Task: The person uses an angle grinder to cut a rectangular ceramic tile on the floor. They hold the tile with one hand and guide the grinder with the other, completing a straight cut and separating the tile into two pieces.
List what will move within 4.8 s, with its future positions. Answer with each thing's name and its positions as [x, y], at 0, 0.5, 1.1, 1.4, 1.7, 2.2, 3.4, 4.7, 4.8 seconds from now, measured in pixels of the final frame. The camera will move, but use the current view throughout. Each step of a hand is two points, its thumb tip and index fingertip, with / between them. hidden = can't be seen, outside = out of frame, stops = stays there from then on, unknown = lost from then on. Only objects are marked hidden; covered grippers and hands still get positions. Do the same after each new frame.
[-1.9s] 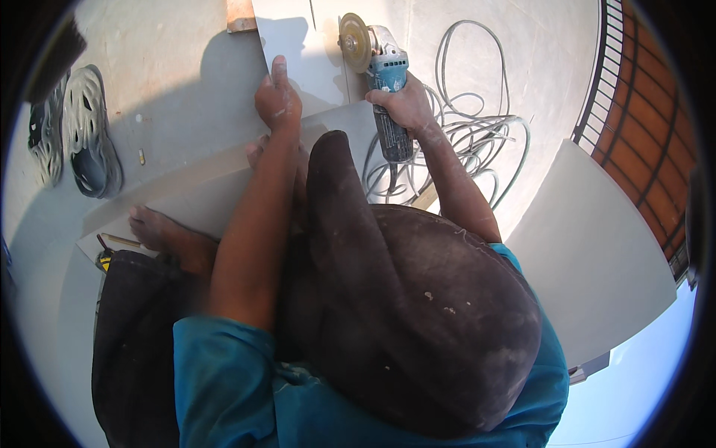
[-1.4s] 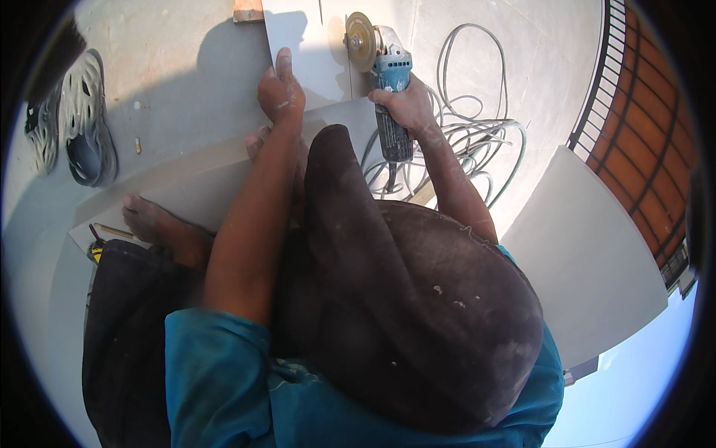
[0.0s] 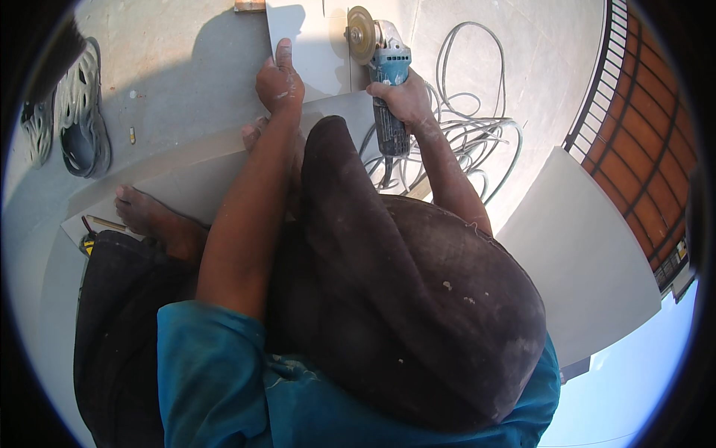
teal angle grinder: [388, 78] [392, 79] [402, 56] [384, 34] [358, 19] [335, 6] [341, 5] stops
beige notched ceramic tile: [311, 45] [312, 45] [285, 32] [257, 32] [239, 30] [237, 25] [244, 25] stops
left hand: [287, 38]/[284, 69] [288, 38]/[283, 69] [253, 30]/[234, 53] [228, 19]/[212, 37] [192, 25]/[183, 36] [191, 46]/[207, 59] [201, 44]/[206, 63] stops
right hand: [369, 88]/[381, 76] [372, 90]/[383, 81] [387, 78]/[392, 58] [372, 58]/[380, 38] [346, 43]/[354, 22] [322, 32]/[326, 11] [331, 28]/[336, 10] stops

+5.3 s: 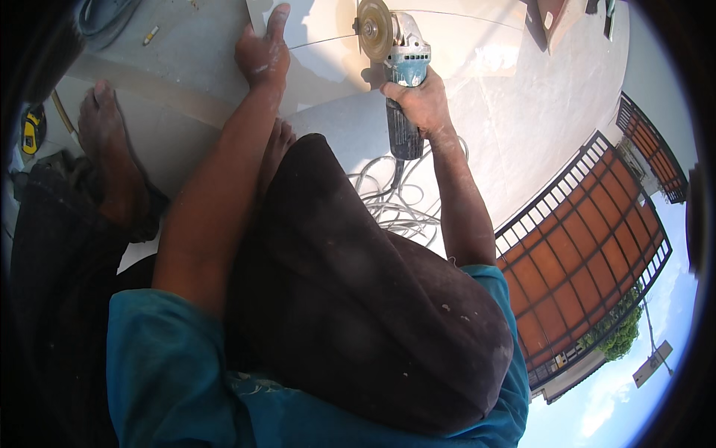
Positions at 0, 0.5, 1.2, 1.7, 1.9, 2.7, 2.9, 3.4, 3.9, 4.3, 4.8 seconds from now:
teal angle grinder: [405, 74] [404, 72] [406, 72] [408, 73] [408, 75] [409, 74] [409, 74] [406, 73] [426, 123] [417, 147] [414, 136]
beige notched ceramic tile: [320, 19] [321, 20] [322, 18] [323, 18] [322, 19] [323, 18] [323, 18] [323, 16] [336, 1] outside outside
left hand: [281, 8]/[260, 25] [279, 7]/[259, 24] [288, 7]/[271, 22] [284, 6]/[269, 19] [284, 8]/[268, 22] [289, 7]/[274, 21] [288, 6]/[272, 21] [291, 5]/[274, 23] [284, 5]/[270, 20] outside/[260, 4] outside
right hand: [385, 86]/[395, 72] [383, 84]/[393, 70] [386, 85]/[393, 70] [388, 87]/[395, 71] [389, 90]/[396, 73] [388, 88]/[396, 74] [388, 88]/[395, 74] [387, 89]/[394, 74] [403, 135]/[409, 122] [400, 154]/[402, 145] [391, 146]/[400, 132]

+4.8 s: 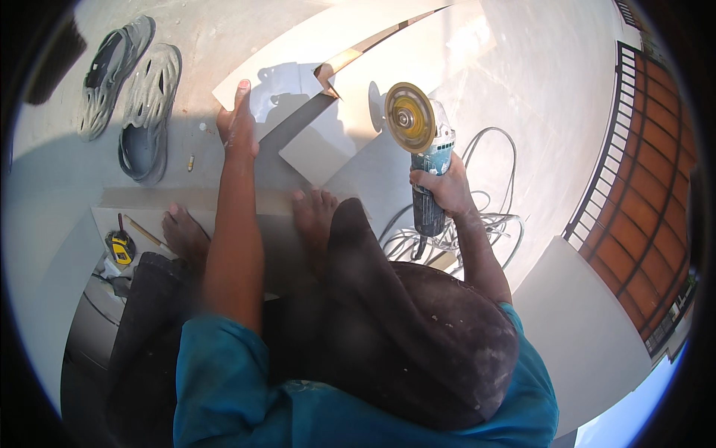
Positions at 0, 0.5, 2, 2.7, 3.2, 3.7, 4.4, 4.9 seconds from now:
teal angle grinder: [430, 157] [421, 149] [439, 190] [427, 222] [423, 220] stops
beige notched ceramic tile: [308, 54] [304, 56] [311, 40] [359, 57] [365, 54] [363, 52] [372, 55] [370, 55]
left hand: [247, 79]/[244, 90] [236, 90]/[247, 91] [289, 82]/[276, 98] [351, 72]/[326, 86] [358, 69]/[333, 82] [357, 72]/[337, 79] [367, 69]/[346, 85] [364, 70]/[342, 85]
right hand: [413, 175]/[417, 158] [405, 165]/[410, 149] [420, 202]/[425, 187] [412, 233]/[427, 216] [411, 233]/[429, 204] unknown

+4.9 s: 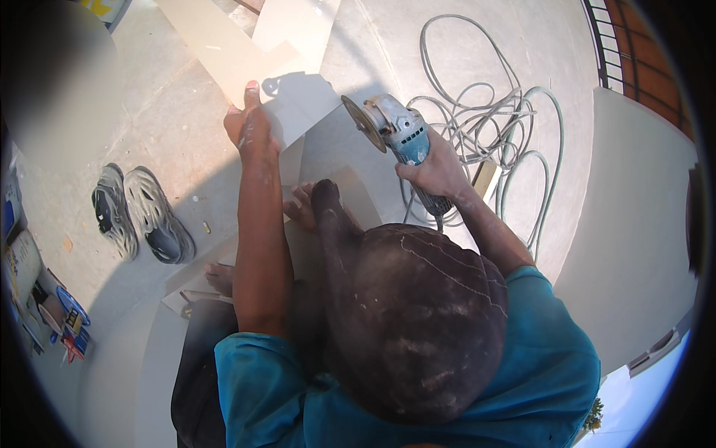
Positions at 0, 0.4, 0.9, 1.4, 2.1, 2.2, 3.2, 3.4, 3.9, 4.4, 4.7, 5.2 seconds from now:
teal angle grinder: [408, 147] [405, 145] [418, 144] [433, 125] [422, 107] [422, 107] [410, 77] [408, 78] [390, 84] [385, 95] [383, 105] [380, 109]
beige notched ceramic tile: [244, 65] [241, 65] [223, 95] [198, 130] [187, 132] [188, 132] [179, 130] [179, 130] [179, 130] [179, 130] [171, 95] [160, 103]
left hand: [252, 77]/[255, 97] [250, 78]/[253, 98] [222, 112]/[227, 123] [187, 146]/[194, 158] [227, 155]/[184, 166] [225, 154]/[182, 166] [405, 162]/[385, 140] [407, 160]/[389, 139] [382, 143]/[362, 126] [201, 105]/[160, 116] [200, 105]/[165, 115] [189, 114]/[154, 123]
right hand: [400, 167]/[408, 132] [399, 167]/[407, 127] [405, 162]/[409, 145] [422, 132]/[417, 130] [414, 115]/[405, 116] [413, 114]/[404, 114] [401, 80]/[392, 79] [402, 83]/[389, 80] [372, 105]/[386, 93] [375, 119]/[391, 96] [374, 130]/[391, 105] [371, 132]/[389, 106]

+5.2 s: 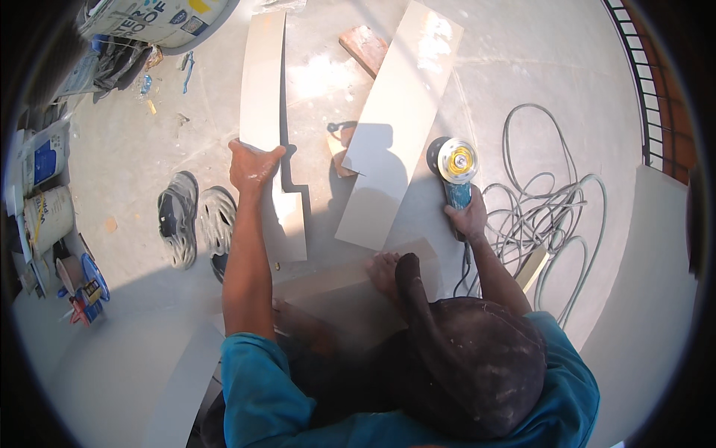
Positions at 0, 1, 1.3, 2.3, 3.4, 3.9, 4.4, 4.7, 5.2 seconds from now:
beige notched ceramic tile: [263, 134] [237, 207] [195, 201] [142, 179] [135, 200] [158, 207] [171, 209] [177, 216] [185, 227]
left hand: [283, 151]/[243, 147] [220, 156]/[216, 170] [164, 146]/[176, 154] [115, 133]/[136, 135] [120, 153]/[139, 160] [119, 161]/[140, 158] [129, 167]/[151, 160] [135, 168]/[158, 163] [137, 176]/[160, 172]

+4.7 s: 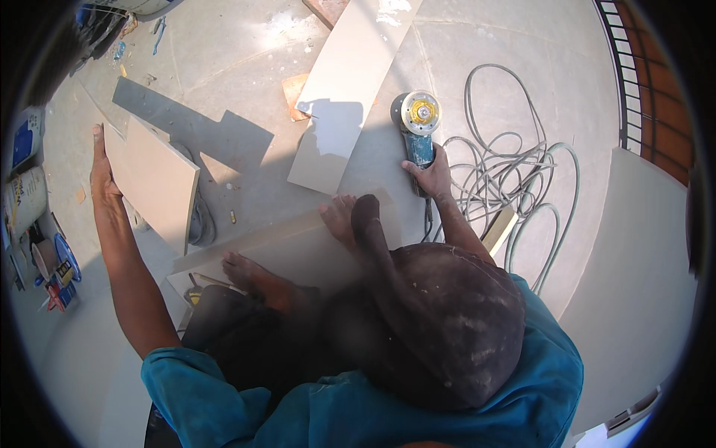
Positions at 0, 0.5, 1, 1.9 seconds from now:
teal angle grinder: [418, 139] [418, 141] [419, 143] [132, 229]
beige notched ceramic tile: [136, 168] [145, 182] [155, 182] [118, 219]
left hand: [101, 127]/[123, 122] [103, 136]/[125, 134] [112, 148]/[134, 153] [57, 167]/[88, 188]
right hand: [404, 164]/[432, 145] [407, 166]/[432, 146] [415, 169]/[438, 149] outside/[340, 438]

